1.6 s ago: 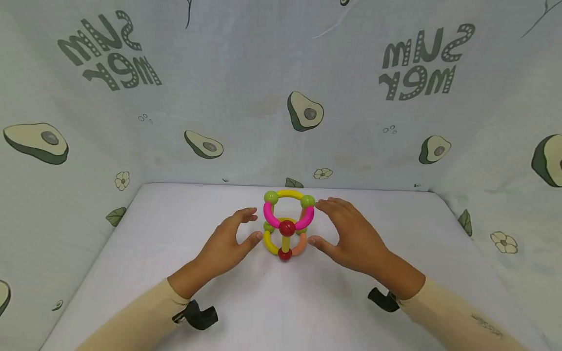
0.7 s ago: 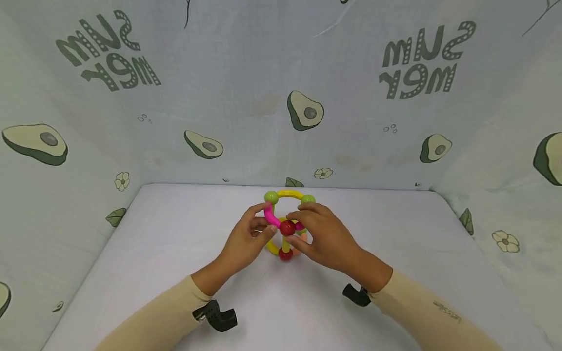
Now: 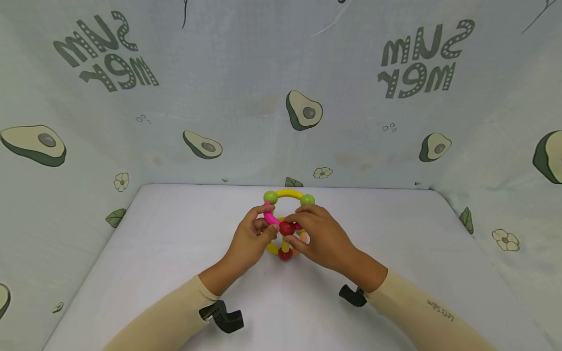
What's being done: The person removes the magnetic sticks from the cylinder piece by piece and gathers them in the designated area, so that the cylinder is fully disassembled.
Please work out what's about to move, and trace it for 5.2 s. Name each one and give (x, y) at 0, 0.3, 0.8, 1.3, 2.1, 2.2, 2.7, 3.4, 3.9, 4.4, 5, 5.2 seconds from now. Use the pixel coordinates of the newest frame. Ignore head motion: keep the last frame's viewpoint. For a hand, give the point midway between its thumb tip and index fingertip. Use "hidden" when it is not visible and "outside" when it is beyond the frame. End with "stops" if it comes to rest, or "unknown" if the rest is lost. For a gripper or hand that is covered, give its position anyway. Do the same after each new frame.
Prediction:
left hand: (286, 218) (286, 218) (286, 219) (280, 214) (274, 225) (272, 225) (270, 226) (268, 233) (274, 233) (274, 235) (273, 239) (273, 240)
right hand: (297, 232) (296, 233) (296, 233) (296, 232) (296, 233) (296, 233) (300, 229) (326, 243) (313, 248) (311, 246) (306, 247) (306, 248)

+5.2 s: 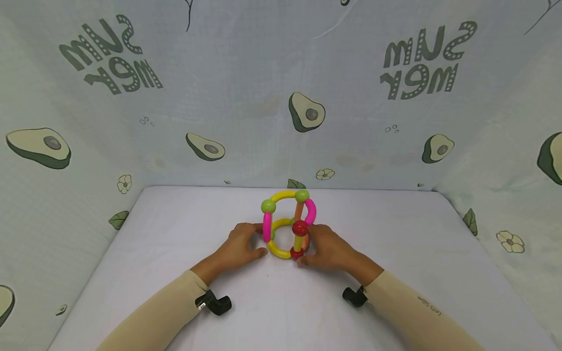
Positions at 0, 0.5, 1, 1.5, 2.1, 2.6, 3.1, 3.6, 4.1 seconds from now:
pink curved magnetic stick: (267, 226) (270, 229) (277, 232) (286, 235) (294, 234) (301, 233) (301, 233) (301, 235) (300, 245)
yellow curved magnetic stick: (283, 195) (280, 195) (276, 197) (272, 201) (269, 207) (268, 210) stops
green magnetic ball: (268, 207) (267, 209) (269, 214) (273, 219) (278, 223) (283, 225) stops
light green straight magnetic stick: (271, 221) (270, 225) (269, 230) (273, 234) (279, 239) (283, 241) stops
left hand: (276, 242) (275, 245) (276, 250) (279, 255) (283, 261) (286, 265) (280, 243) (297, 233) (301, 231)
right hand: (309, 250) (313, 247) (317, 246) (322, 242) (322, 237) (321, 236) (322, 233) (311, 238) (307, 247)

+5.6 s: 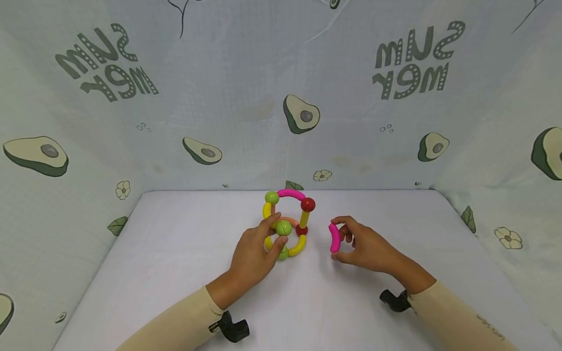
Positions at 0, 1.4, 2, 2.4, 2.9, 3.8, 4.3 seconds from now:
pink curved magnetic stick: (335, 238) (362, 241) stops
left hand: (295, 230) (290, 231) (285, 225) (281, 220) (281, 219) (281, 218) (276, 215)
right hand: (344, 243) (370, 247) (369, 240) (349, 230) (314, 236) (291, 232) (291, 232)

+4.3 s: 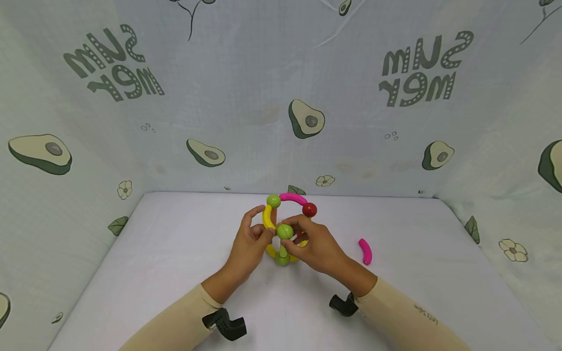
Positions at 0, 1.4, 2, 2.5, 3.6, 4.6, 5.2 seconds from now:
green magnetic ball: (284, 232) (285, 232) (284, 233) (284, 233) (291, 229) (331, 206) (330, 204)
left hand: (279, 219) (267, 221) (285, 241) (297, 249) stops
right hand: (293, 237) (292, 238) (293, 238) (292, 238) (300, 233) (342, 209) (341, 205)

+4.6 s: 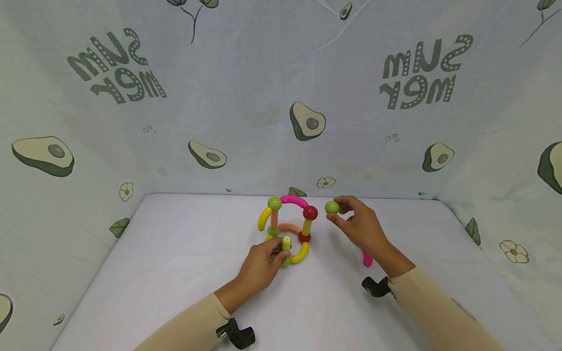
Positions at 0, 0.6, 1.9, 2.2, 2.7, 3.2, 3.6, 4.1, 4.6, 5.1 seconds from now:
left hand: (300, 252) (301, 251) (301, 252) (300, 252) (300, 253) (296, 253) (296, 260) stops
right hand: (343, 211) (341, 207) (340, 208) (342, 207) (341, 212) (327, 245) (303, 255) (294, 259) stops

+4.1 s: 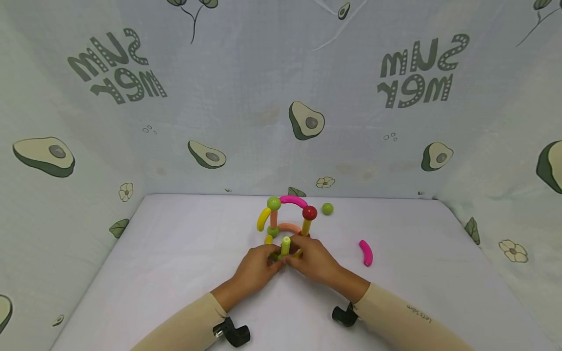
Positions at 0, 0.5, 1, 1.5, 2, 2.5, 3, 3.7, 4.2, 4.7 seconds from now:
light green straight magnetic stick: (285, 247) (286, 247) (288, 246) (288, 247) (299, 247) (324, 249) (353, 244) (381, 242) (396, 242) (399, 246)
right hand: (294, 258) (294, 259) (295, 258) (297, 258) (311, 258) (338, 257) (371, 250) (399, 248) (413, 248) (418, 250)

